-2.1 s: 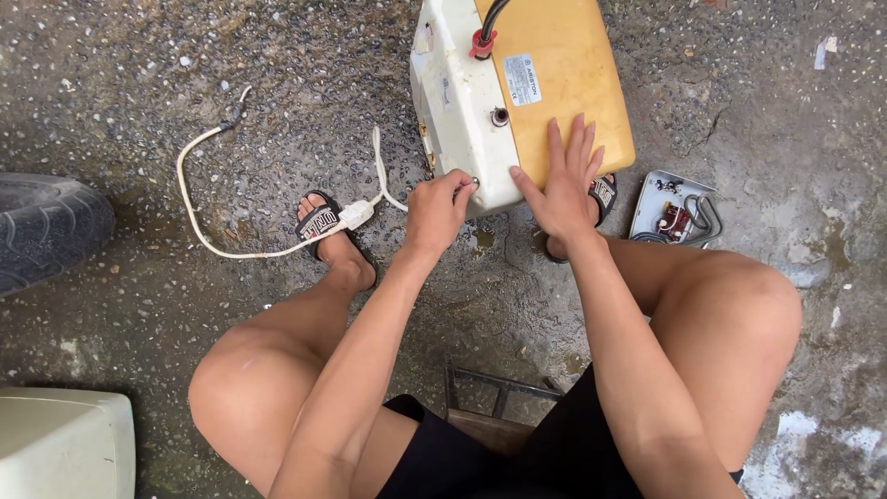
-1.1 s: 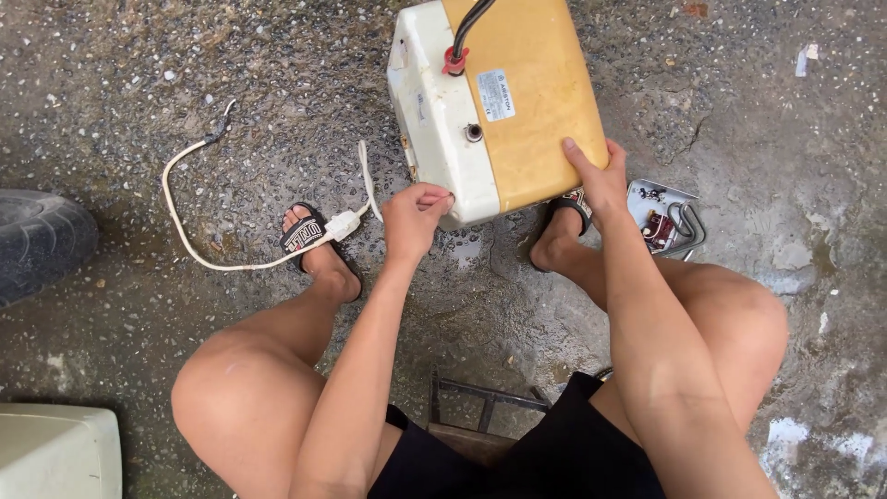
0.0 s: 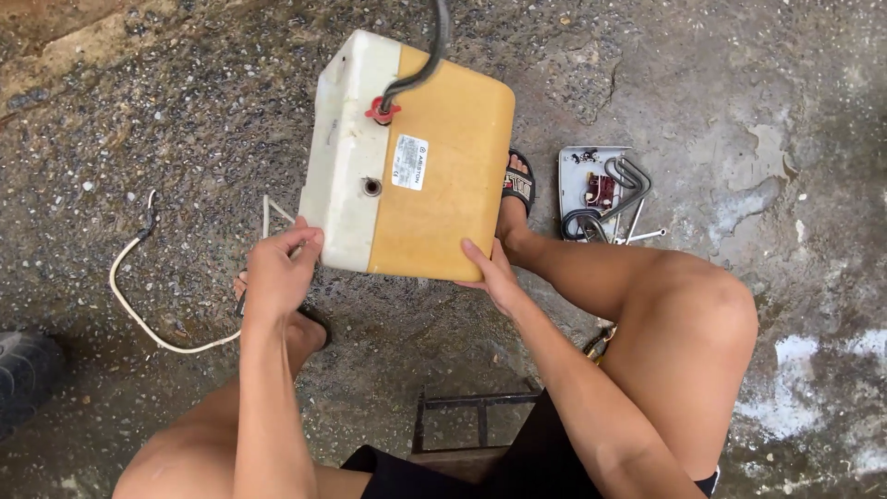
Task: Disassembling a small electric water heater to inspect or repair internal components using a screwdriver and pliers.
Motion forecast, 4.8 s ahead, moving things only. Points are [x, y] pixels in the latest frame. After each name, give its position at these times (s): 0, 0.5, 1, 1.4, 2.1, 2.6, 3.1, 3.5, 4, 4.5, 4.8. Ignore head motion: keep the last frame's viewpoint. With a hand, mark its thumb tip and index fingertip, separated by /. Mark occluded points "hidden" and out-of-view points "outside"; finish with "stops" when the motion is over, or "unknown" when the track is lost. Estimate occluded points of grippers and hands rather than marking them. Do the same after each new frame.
yellow and white water heater: [409, 159] [441, 143] [445, 137] [434, 134] [416, 121] [402, 117] [403, 120] [404, 129] stops
white power cord with inline breaker: [233, 337] [322, 272] [297, 372] [307, 356] [358, 247] [316, 249] [302, 242] [306, 242] [302, 235] stops
metal screwdriver shaft: [635, 222] [635, 222] [635, 222] [635, 222] [641, 248] [710, 178] [401, 207] [399, 228] [394, 212] stops
left hand: [315, 240]/[321, 234] [411, 222]/[404, 215] [389, 237]/[385, 231] [405, 253]/[412, 243] [410, 247]/[412, 244] [403, 248]/[412, 232] [412, 253]/[413, 258] [407, 257]/[414, 262] [399, 251]/[405, 255] [405, 255]/[412, 267] [409, 250]/[411, 244]
right hand: [461, 237]/[474, 236] [464, 256]/[444, 264] [598, 439]/[588, 410] [645, 307]/[648, 304] [639, 273]/[641, 275] [506, 190]/[514, 168] [423, 216]/[424, 218] [425, 247]/[424, 247] [430, 242]/[438, 251] [441, 246]/[435, 251] [440, 230]/[437, 239]

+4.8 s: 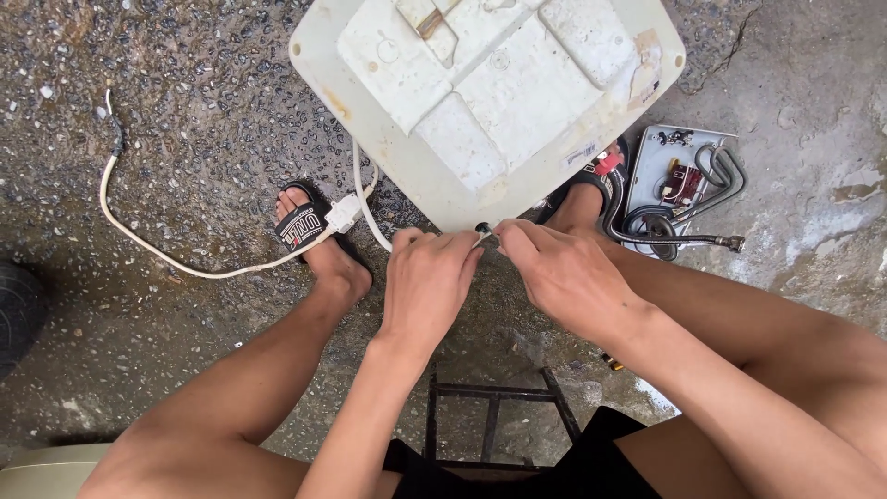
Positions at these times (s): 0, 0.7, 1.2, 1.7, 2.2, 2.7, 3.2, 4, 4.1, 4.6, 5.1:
yellow and white water heater: [486, 79] [496, 85] [482, 80] [497, 85] [493, 92] [496, 94] [492, 91] [493, 90] [491, 89] [489, 87] [492, 95]
white power cord with inline breaker: [344, 212] [342, 213] [337, 214] [352, 212] [352, 214] [356, 215] [356, 212] [353, 211] [352, 209] [350, 212] [354, 232]
metal screwdriver shaft: [496, 233] [498, 246] [529, 227] [595, 212] [597, 218] [597, 219] [596, 217] [562, 230] [548, 232] [501, 245] [675, 253]
left hand: [474, 250]/[476, 241] [485, 245]/[480, 257] [474, 262]/[474, 249] [488, 260]/[490, 266] [477, 251]/[472, 267] [479, 264]/[476, 267] [475, 248]/[477, 254] [479, 255]/[473, 263] [480, 253]/[472, 264] [482, 258]/[475, 262] [474, 248]/[467, 253]
right hand: [525, 240]/[519, 251] [539, 262]/[519, 266] [553, 249]/[568, 243] [591, 230]/[632, 225] [604, 241]/[638, 235] [596, 235]/[627, 231] [587, 228]/[611, 215] [571, 248]/[587, 242] [562, 259]/[576, 247] [518, 288]/[515, 267] [681, 255]/[734, 257]

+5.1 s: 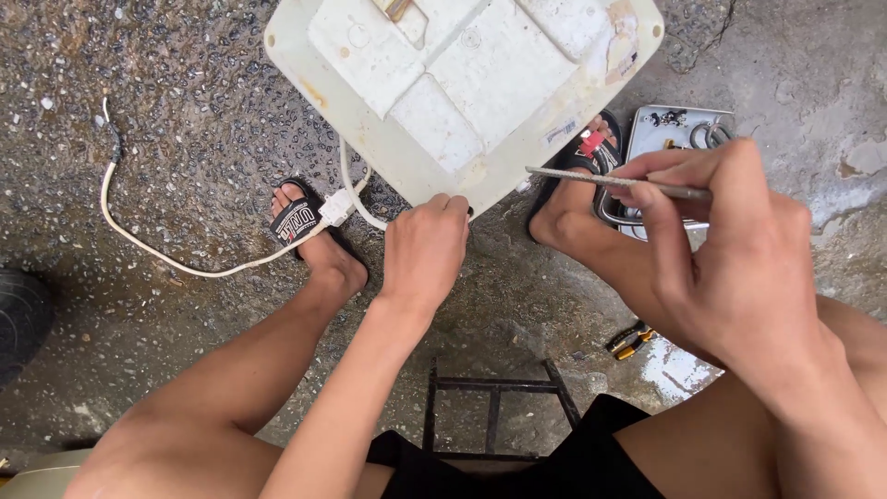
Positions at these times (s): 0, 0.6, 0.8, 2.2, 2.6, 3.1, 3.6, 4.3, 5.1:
yellow and white water heater: [462, 67] [457, 55] [450, 42] outside outside outside outside outside outside
white power cord with inline breaker: [337, 208] [351, 209] [354, 191] [322, 169] [326, 175] [328, 180] [358, 192] [374, 198] [332, 175]
metal screwdriver shaft: [617, 182] [486, 256] [464, 231] [401, 201] [396, 198] [407, 205] [404, 204] [435, 187] [488, 152]
left hand: [455, 219]/[448, 225] [455, 198]/[448, 204] [456, 196]/[455, 205] outside outside outside outside outside outside
right hand: [635, 194]/[681, 188] [494, 193]/[485, 197] [481, 175]/[474, 177] [458, 131]/[418, 133] [421, 141]/[418, 141] [415, 149]/[416, 149] [413, 147]/[414, 149] [440, 125]/[438, 130] [538, 57]/[492, 80]

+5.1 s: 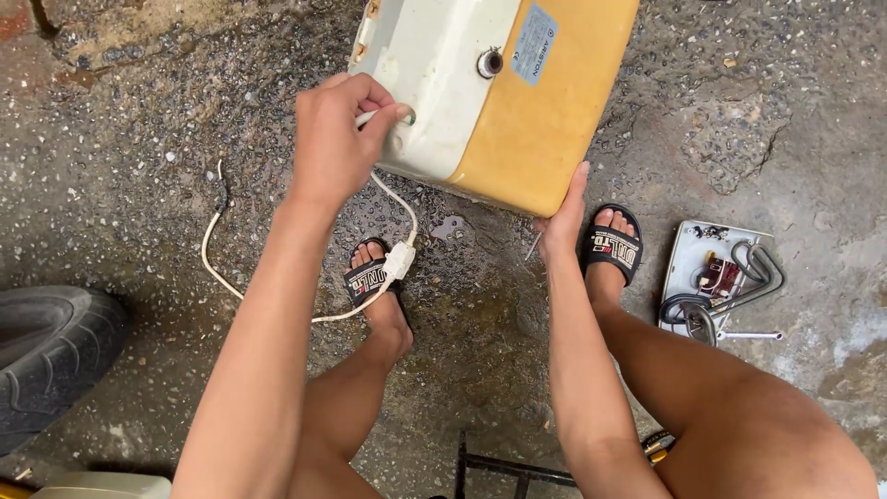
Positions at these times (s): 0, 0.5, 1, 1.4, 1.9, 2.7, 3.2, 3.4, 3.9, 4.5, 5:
yellow and white water heater: [492, 80] [494, 78] [498, 77] [498, 87] [497, 88] [475, 71] [478, 88] [494, 111] [510, 128] stops
white power cord with inline breaker: [399, 261] [399, 255] [408, 260] [406, 261] [400, 258] [402, 261] [407, 273] [400, 291] [388, 291] [410, 285] [402, 287]
metal screwdriver shaft: [535, 243] [532, 245] [524, 247] [523, 253] [522, 253] hidden hidden hidden [565, 281] [560, 270] [567, 278]
left hand: [400, 112]/[391, 110] [431, 127]/[437, 126] [423, 124]/[420, 118] [411, 147]/[446, 134] [427, 135]/[430, 130] [364, 78]/[336, 49] [364, 129]/[354, 123] [360, 147]/[369, 144] [366, 182]/[365, 184] [383, 186]/[377, 181] [365, 191]/[373, 187]
right hand: [589, 169]/[545, 181] [592, 172]/[546, 183] [582, 173]/[540, 184] [578, 176]/[543, 198] [573, 176]/[536, 196] [533, 180]/[516, 193] [584, 176]/[554, 193] [575, 222]/[550, 233] [559, 241]/[557, 252] [558, 241]/[558, 244] [564, 246]/[566, 256]

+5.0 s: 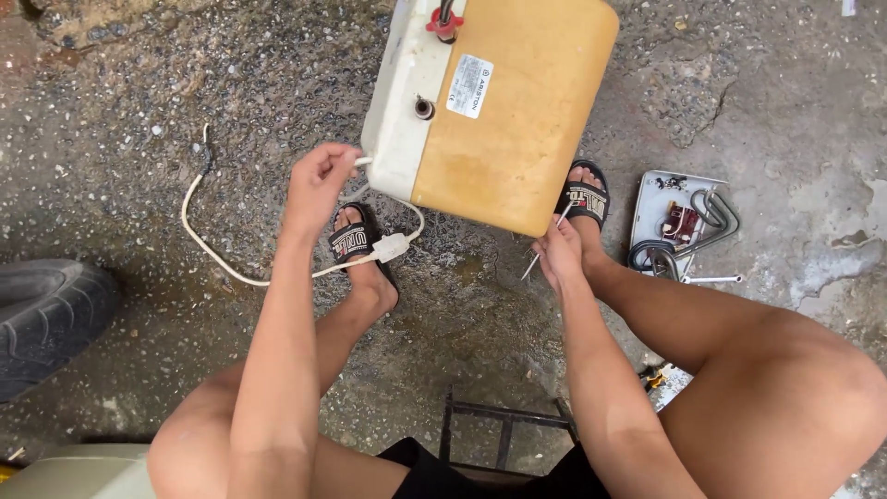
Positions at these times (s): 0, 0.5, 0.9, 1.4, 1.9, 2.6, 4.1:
yellow and white water heater: [488, 103] [498, 115] [513, 119] [493, 119] [469, 123] [473, 137] [472, 138]
white power cord with inline breaker: [391, 248] [398, 254] [401, 256] [389, 261] [396, 282] [391, 275] [338, 277]
metal screwdriver shaft: [546, 241] [527, 258] [530, 253] [536, 265] [588, 137] [592, 145] [592, 148]
left hand: [353, 156]/[360, 153] [379, 171]/[377, 178] [412, 188]/[410, 196] [388, 189]/[387, 197] [396, 229]/[398, 231] [402, 225]/[406, 240] [409, 240]/[407, 250]
right hand: [542, 211]/[544, 220] [548, 219]/[557, 217] [559, 222]/[568, 215] [595, 207]/[564, 221] [549, 137]/[584, 119] [524, 132]/[577, 88] [520, 142]/[575, 95]

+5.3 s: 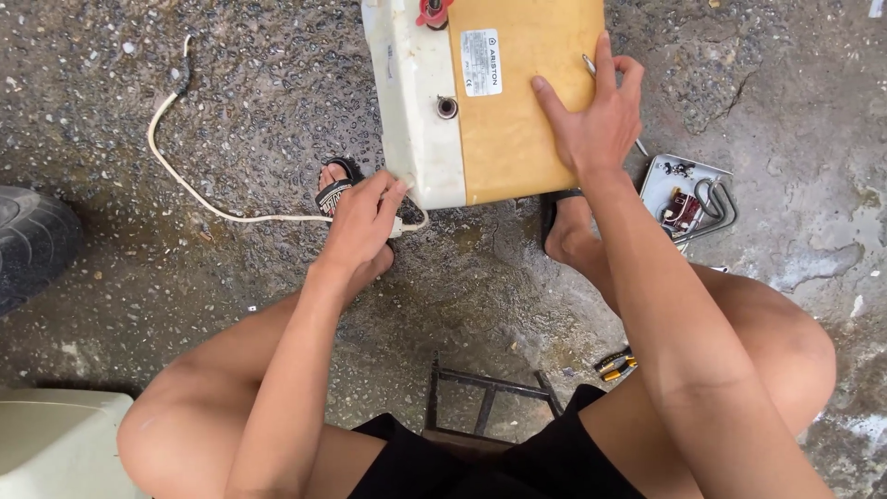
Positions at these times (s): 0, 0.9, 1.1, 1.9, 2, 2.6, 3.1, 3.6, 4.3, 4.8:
yellow and white water heater: [485, 86] [479, 74] [494, 74] [493, 83] [492, 79] [496, 79] [479, 64] stops
white power cord with inline breaker: [395, 226] [402, 219] [419, 229] [422, 249] [425, 249] [431, 250] [402, 232] [332, 225] stops
metal screwdriver shaft: [614, 104] [612, 104] [585, 78] [562, 233] [558, 226] [570, 222] [609, 187] [550, 116] [544, 105] [543, 100]
left hand: [403, 185]/[394, 205] [395, 175]/[402, 182] [392, 184]/[394, 199] [342, 188]/[342, 203] [335, 180]/[339, 206] [333, 177]/[335, 197] [383, 181]/[389, 179] [411, 168]/[410, 178] [416, 165]/[414, 178] [413, 167]/[405, 190]
right hand: [536, 83]/[605, 39] [528, 73]/[604, 36] [531, 91]/[605, 60] [569, 196]/[553, 185] [556, 195]/[543, 184] [566, 190]/[556, 186] [590, 144]/[618, 154] [479, 144]/[527, 52] [481, 140]/[534, 52] [481, 138]/[534, 47]

